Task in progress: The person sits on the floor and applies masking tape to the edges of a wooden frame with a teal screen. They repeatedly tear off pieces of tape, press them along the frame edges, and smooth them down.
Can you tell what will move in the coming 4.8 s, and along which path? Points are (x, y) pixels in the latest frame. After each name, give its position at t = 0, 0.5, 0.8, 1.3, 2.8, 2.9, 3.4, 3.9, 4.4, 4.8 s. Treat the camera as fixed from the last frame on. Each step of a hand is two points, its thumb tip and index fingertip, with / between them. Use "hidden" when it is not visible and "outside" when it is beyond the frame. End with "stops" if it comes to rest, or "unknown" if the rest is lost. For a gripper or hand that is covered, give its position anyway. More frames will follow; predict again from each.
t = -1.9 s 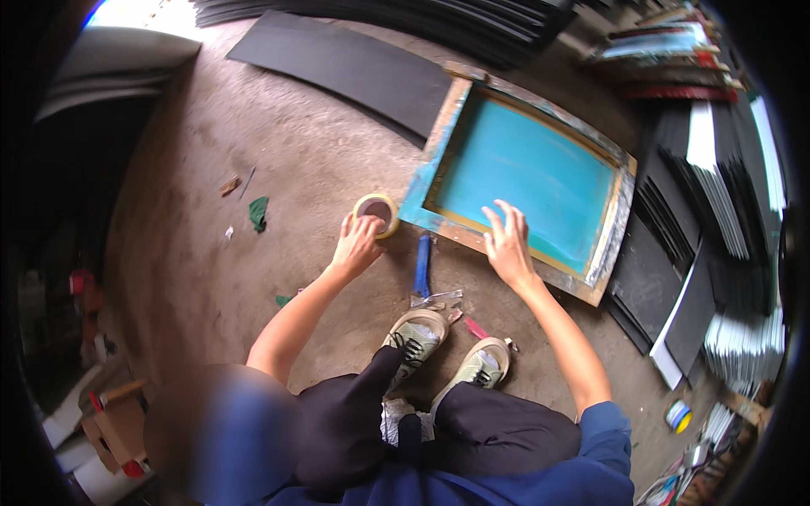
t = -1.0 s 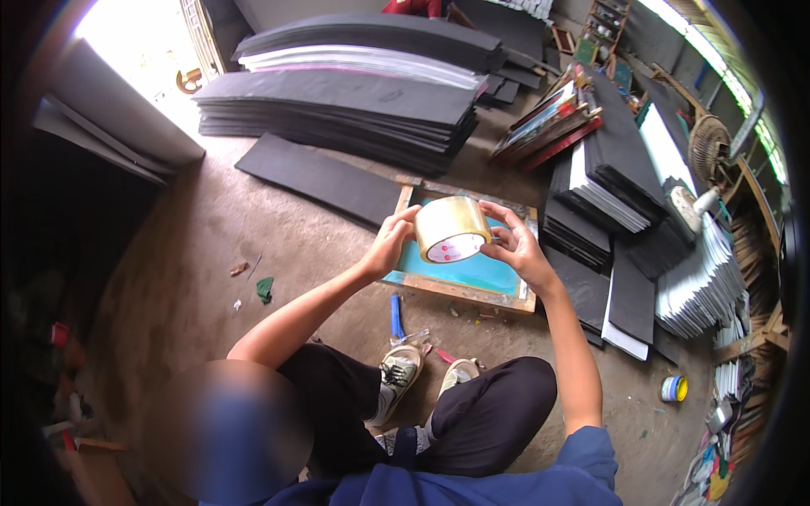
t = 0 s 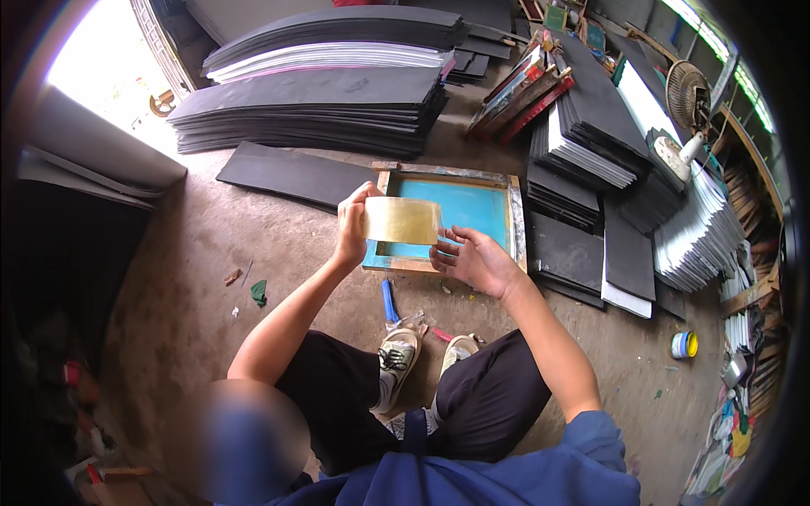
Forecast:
roll of clear yellowish tape: (401, 220) (399, 223) (413, 236) (420, 249) (365, 256) (363, 256) (360, 253) (365, 253) (357, 252) (334, 268)
strip of clear tape: hidden hidden (453, 235) (480, 222) (462, 251) (459, 259) (446, 272) (446, 271) (443, 271) (431, 275)
left hand: (364, 202)/(376, 211) (364, 207)/(374, 214) (391, 214)/(390, 224) (418, 214)/(410, 231) (365, 232)/(358, 247) (367, 238)/(356, 248) (362, 233)/(354, 242) (367, 233)/(356, 244) (352, 227)/(343, 241) (345, 248)/(332, 255)
right hand: (455, 227)/(439, 232) (455, 228)/(446, 231) (464, 227)/(465, 231) (511, 213)/(511, 215) (550, 230)/(551, 234) (541, 242)/(542, 246) (521, 276)/(527, 275) (518, 282)/(536, 276) stops

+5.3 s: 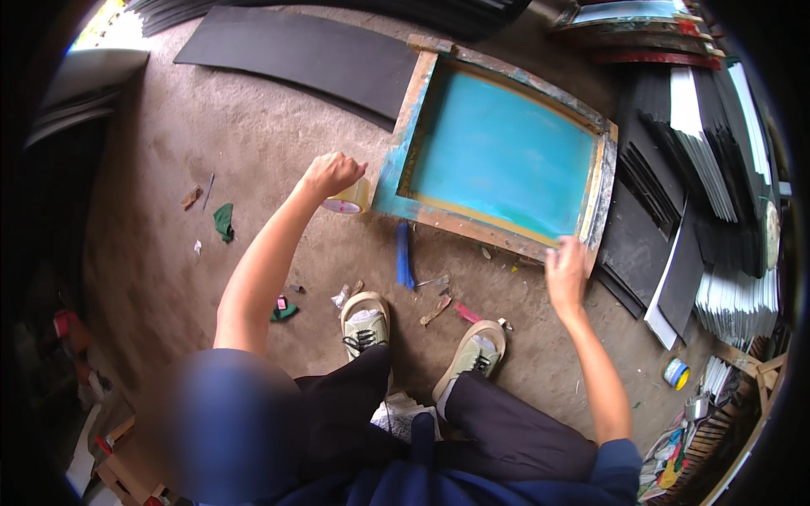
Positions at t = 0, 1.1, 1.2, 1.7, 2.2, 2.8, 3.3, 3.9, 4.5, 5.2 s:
roll of clear yellowish tape: (347, 197) (359, 198) (358, 198) (360, 198) (361, 196) (329, 176) (346, 220) stops
blue utility knife: (405, 254) (395, 242) (393, 240) (388, 255) (432, 195) (418, 199) (417, 274) (426, 279) stops
strip of clear tape: (462, 225) (480, 229) (479, 228) (478, 229) (486, 228) (485, 230) (493, 233) (499, 229) (503, 238) (535, 240)
left hand: (365, 169)/(343, 174) (365, 167)/(352, 179) (365, 167)/(352, 180) (365, 169)/(352, 180) (367, 167)/(354, 179) (343, 187)/(326, 172) (355, 227)/(346, 212) (415, 200)/(422, 189) (425, 200)/(427, 196) (438, 196)/(444, 184)
right hand: (548, 256)/(557, 249) (398, 213)/(410, 217) (395, 208)/(408, 212) (389, 229)/(400, 233) (416, 201)/(437, 195) (409, 204)/(425, 198) (429, 289)/(433, 268) (587, 260)/(585, 247) (587, 254)/(591, 252) (641, 264)/(648, 260)

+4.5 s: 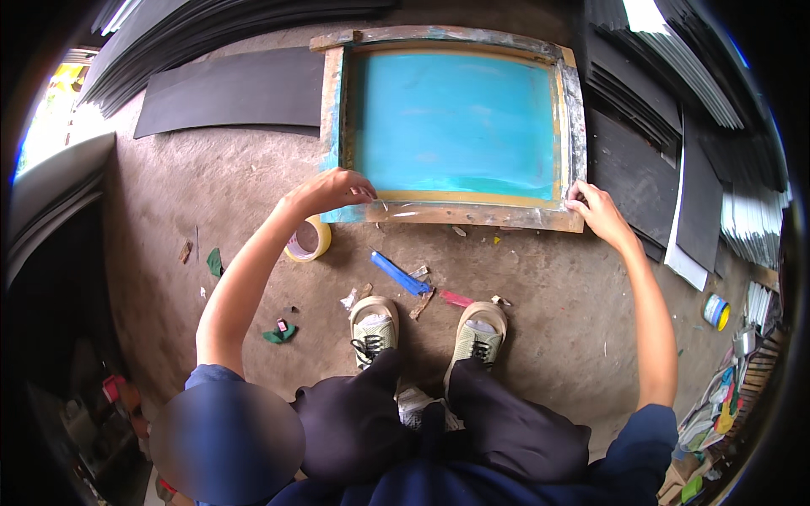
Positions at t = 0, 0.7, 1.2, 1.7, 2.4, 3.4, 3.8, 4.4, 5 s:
strip of clear tape: (471, 211) (492, 209) (578, 198) (700, 246) (621, 218) (553, 246) (553, 260) (549, 256) (641, 250)
left hand: (369, 199)/(373, 194) (377, 192)/(379, 179) (343, 200)/(366, 141) (278, 283)/(253, 234) (326, 272)/(320, 241) (330, 325)/(315, 298) (334, 351)/(315, 342) (323, 326)/(307, 301) (268, 264)/(250, 242)
right hand: (570, 205)/(575, 201) (621, 208)/(631, 200) (755, 273)/(764, 267) unknown

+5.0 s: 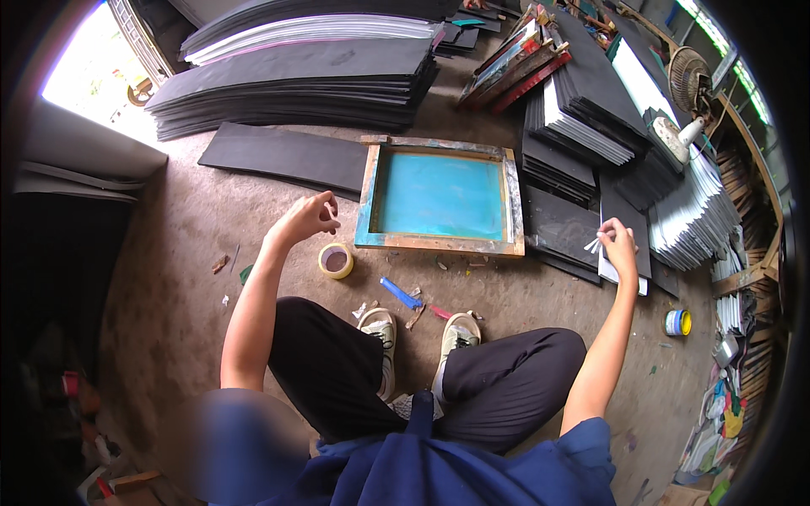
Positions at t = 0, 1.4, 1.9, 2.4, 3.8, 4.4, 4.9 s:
strip of clear tape: (557, 240) (496, 217) (509, 175) (550, 165) (531, 215) (579, 176) (575, 186)
left hand: (339, 226)/(332, 212) (522, 173)/(516, 157) (492, 196)/(494, 187) (463, 207)/(464, 200) (346, 159)/(344, 152) (490, 144)/(491, 117) (581, 166)/(581, 176)
right hand: (598, 233)/(603, 229) (526, 154)/(531, 129) (547, 133)/(561, 118) (637, 119)/(656, 113) (605, 183)/(607, 181) (597, 121)/(613, 101) (625, 123)/(644, 106)

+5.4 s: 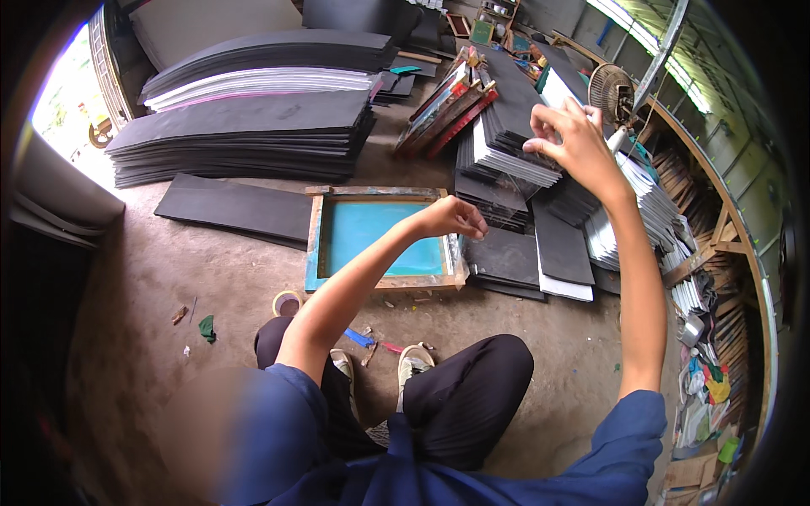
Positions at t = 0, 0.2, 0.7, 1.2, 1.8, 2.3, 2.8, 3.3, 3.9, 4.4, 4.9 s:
strip of clear tape: (494, 200) (509, 201) (473, 176) (416, 214) (398, 228) (390, 246) (384, 285) stops
left hand: (479, 238)/(482, 234) (469, 255)/(471, 251) (371, 215)/(364, 210) (314, 213)/(313, 210) (298, 224)/(293, 217) (299, 242)/(295, 240) (313, 281)/(309, 281) (314, 281)/(312, 279) (316, 284)/(315, 280) stops
right hand: (526, 151)/(542, 133) (542, 138)/(560, 125) (566, 139)/(573, 135) (511, 205)/(515, 204) (498, 222)/(501, 217) (477, 239)/(478, 238) (458, 274)/(461, 274) (455, 278)/(457, 275) stops

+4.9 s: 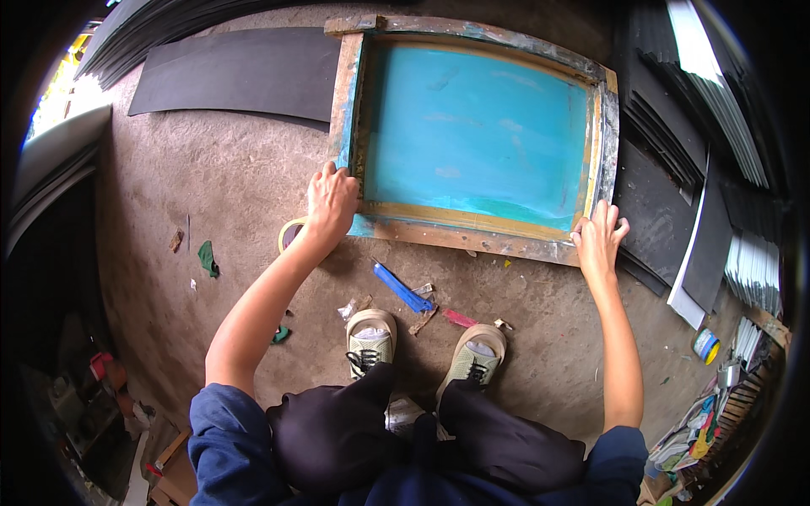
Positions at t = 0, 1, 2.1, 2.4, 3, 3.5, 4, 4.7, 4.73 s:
left hand: (351, 202)/(351, 196) (349, 182)/(349, 180) (550, 242)/(563, 245) (555, 232)/(568, 232) (564, 228)/(567, 213) (367, 177)/(355, 162) (325, 194)/(328, 193) (329, 188)/(334, 192) (330, 188)/(335, 192)
right hand: (576, 235)/(583, 231) (579, 229)/(586, 215) (580, 223)/(606, 201) (582, 223)/(606, 202) (584, 222)/(606, 202) (566, 235)/(577, 203) (448, 213)/(457, 174) (442, 215)/(452, 175) (423, 212)/(432, 173)

